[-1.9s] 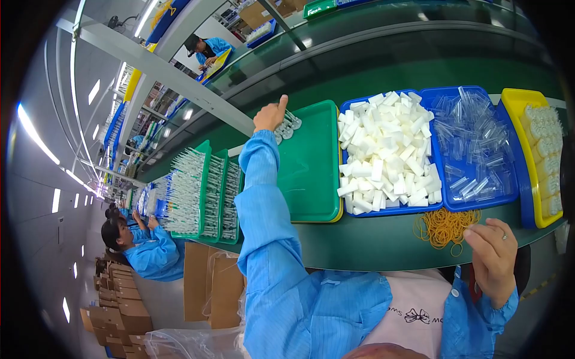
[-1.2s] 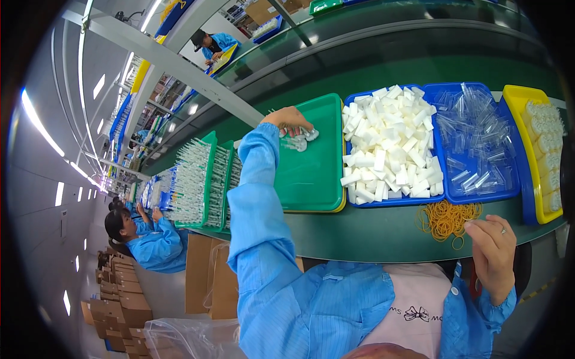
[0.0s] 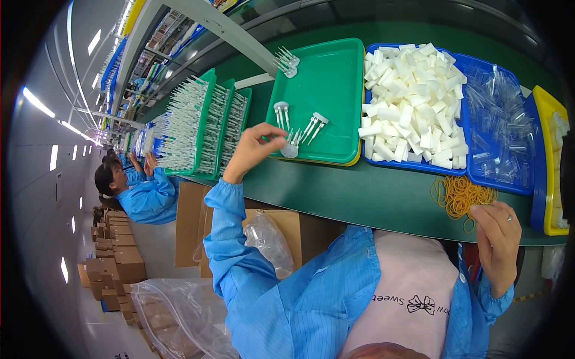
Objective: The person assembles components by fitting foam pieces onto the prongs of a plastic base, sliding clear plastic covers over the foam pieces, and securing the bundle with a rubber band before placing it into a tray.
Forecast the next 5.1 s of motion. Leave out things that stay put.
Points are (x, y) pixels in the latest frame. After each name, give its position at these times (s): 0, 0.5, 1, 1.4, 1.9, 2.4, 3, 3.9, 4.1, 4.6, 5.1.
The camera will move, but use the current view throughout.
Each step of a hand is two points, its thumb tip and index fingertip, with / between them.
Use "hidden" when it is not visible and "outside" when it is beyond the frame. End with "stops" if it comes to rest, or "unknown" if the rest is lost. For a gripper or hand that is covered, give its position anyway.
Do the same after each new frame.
gray plastic base with white prongs: (291, 146) (297, 176) (355, 186) (366, 186) (406, 236) (414, 225) (414, 219) (403, 206) (400, 206) (398, 203) (397, 211)
white foam piece: hidden hidden hidden (439, 150) (463, 203) (459, 199) (444, 211) (417, 196) (414, 196) (412, 192) (415, 206)
white foam piece: hidden hidden hidden hidden hidden hidden hidden hidden hidden (445, 133) (444, 160)
left hand: (283, 140)/(283, 132) (296, 190)/(289, 181) (354, 201)/(346, 192) (368, 198)/(359, 186) (399, 245)/(403, 233) (408, 237)/(414, 222) (414, 227)/(415, 208) (403, 214)/(401, 198) (400, 213)/(399, 199) (398, 209)/(395, 195) (396, 215)/(394, 202)

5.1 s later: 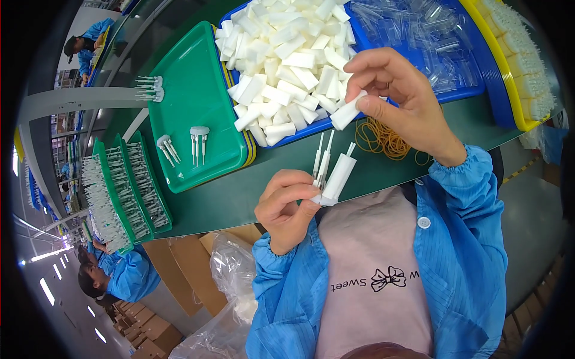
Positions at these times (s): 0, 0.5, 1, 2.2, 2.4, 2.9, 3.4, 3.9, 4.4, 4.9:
gray plastic base with white prongs: (324, 188) (329, 199) (335, 196) (356, 195) (356, 199) (337, 167) (328, 172) (337, 186) (339, 195) (355, 202)
white foam piece: (340, 177) (344, 186) (351, 186) (374, 184) (376, 186) (354, 153) (343, 161) (353, 170) (361, 175) hidden
white foam piece: (349, 110) (337, 151) (346, 150) (365, 172) (367, 179) (342, 150) (336, 156) (347, 168) (350, 174) (373, 189)
white foam piece: hidden hidden hidden hidden hidden hidden (333, 79) (342, 98) (340, 124) (368, 160)
left hand: (322, 197)/(312, 187) (325, 206)/(317, 198) (328, 205)/(325, 195) (350, 208)/(357, 201) (355, 207)/(353, 195) (335, 178)/(327, 164) (328, 183)/(318, 168) (336, 198)/(328, 186) (337, 206)/(324, 193) (352, 211)/(349, 201)
right hand: (362, 105)/(347, 73) (352, 140)/(346, 125) (366, 145)/(367, 143) (385, 161)/(357, 128) (375, 172)/(371, 160) (345, 98)/(334, 91) (340, 84)/(339, 70) (349, 101)/(324, 78) (349, 113)/(331, 102) (370, 131)/(358, 154)

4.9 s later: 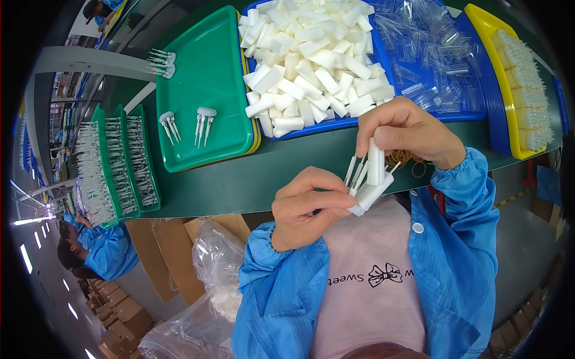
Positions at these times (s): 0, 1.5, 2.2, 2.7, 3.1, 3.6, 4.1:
gray plastic base with white prongs: (356, 201) (333, 174) (330, 184) (334, 187) (339, 187) (336, 177) (344, 190)
white foam piece: (376, 162) (341, 157) (340, 167) (347, 170) (351, 172) hidden hidden
white foam piece: hidden (326, 77) (351, 118) (344, 127) (339, 135) (348, 135) (350, 175)
left hand: (351, 209)/(351, 199) (329, 182)/(322, 168) (326, 193)/(320, 178) (330, 196)/(326, 183) (336, 200)/(336, 185) (333, 200)/(345, 186) (340, 196)/(331, 183)
right hand: (384, 134)/(366, 155) (335, 90)/(341, 79) (362, 116)/(358, 108) (360, 124)/(352, 117) (355, 132)/(343, 120) (352, 135)/(350, 124) (355, 180)/(353, 169)

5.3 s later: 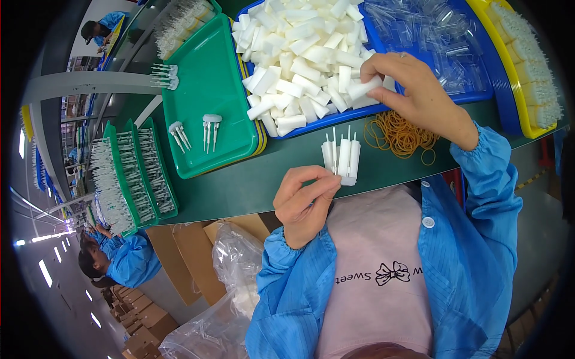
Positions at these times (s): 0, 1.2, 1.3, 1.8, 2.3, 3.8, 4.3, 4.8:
gray plastic base with white prongs: (343, 177) (358, 193) (359, 193) (357, 177) (333, 169) (340, 174) stops
white foam piece: (365, 88) (370, 160) (364, 170) hidden hidden hidden hidden hidden
left hand: (338, 185)/(335, 177) (349, 211)/(362, 201) (349, 208)/(362, 199) (361, 191)/(331, 160) (335, 173)/(304, 135) (350, 184)/(332, 159) (346, 187)/(335, 164) (346, 183)/(336, 161)
right hand: (372, 91)/(372, 79) (369, 153)/(371, 152) (366, 168)/(366, 164) (359, 174)/(354, 159) (403, 61)/(387, 37) (382, 158)/(371, 108) (375, 166)/(361, 112) (380, 165)/(380, 108)

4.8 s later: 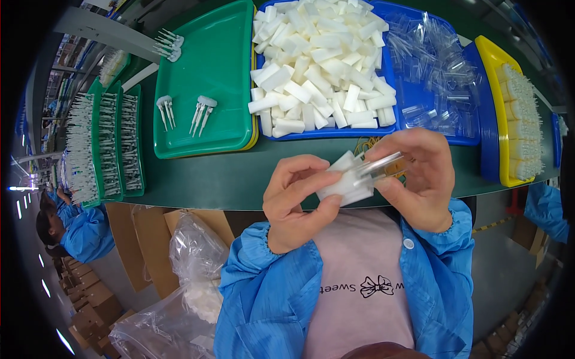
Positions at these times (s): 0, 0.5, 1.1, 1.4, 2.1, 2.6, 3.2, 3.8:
gray plastic base with white prongs: (331, 188) (326, 189) (324, 189) (317, 175) (323, 163) (336, 172) (332, 163) (337, 174)
clear plastic cover: (378, 170) (372, 168) (364, 164) (354, 161) (376, 153) (358, 176) (356, 166) (363, 176)
left hand: (336, 197)/(334, 174) (331, 197)/(328, 173) (330, 196)/(326, 172) (324, 189)/(327, 172) (325, 177)/(311, 150) (340, 188)/(328, 162) (330, 176)/(320, 149) (339, 191)/(334, 151)
right hand: (377, 186)/(393, 135) (370, 183)/(381, 135) (366, 181)/(367, 130) (373, 164)/(367, 144) (383, 154)/(387, 142) (369, 180)/(376, 165) (412, 114)/(412, 103) (415, 143)/(413, 105)

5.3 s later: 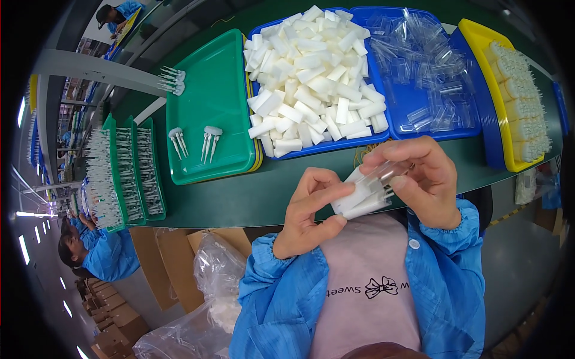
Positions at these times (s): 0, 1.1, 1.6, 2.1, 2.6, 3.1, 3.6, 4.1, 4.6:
gray plastic base with white prongs: (343, 205) (336, 196) (340, 202) (334, 186) (328, 181) (338, 192) (327, 179) (320, 176) (332, 183)
clear plastic cover: (385, 175) (383, 190) (393, 200) (388, 170) (377, 174) (360, 194) (353, 180) (342, 180) (360, 185)
left hand: (341, 219)/(350, 185) (338, 214)/(353, 195) (341, 221)/(364, 208) (341, 204)/(324, 172) (333, 198)/(317, 164) (346, 209)/(332, 179) (328, 194)/(314, 157) (316, 190)/(306, 153) (340, 203)/(321, 167)
right hand: (394, 183)/(386, 155) (399, 190)/(406, 181) (401, 202)/(413, 197) (403, 170)/(406, 153) (387, 176)/(394, 157) (374, 196)/(380, 179) (386, 162)/(381, 139) (412, 104)/(404, 92) (406, 139)/(405, 109)

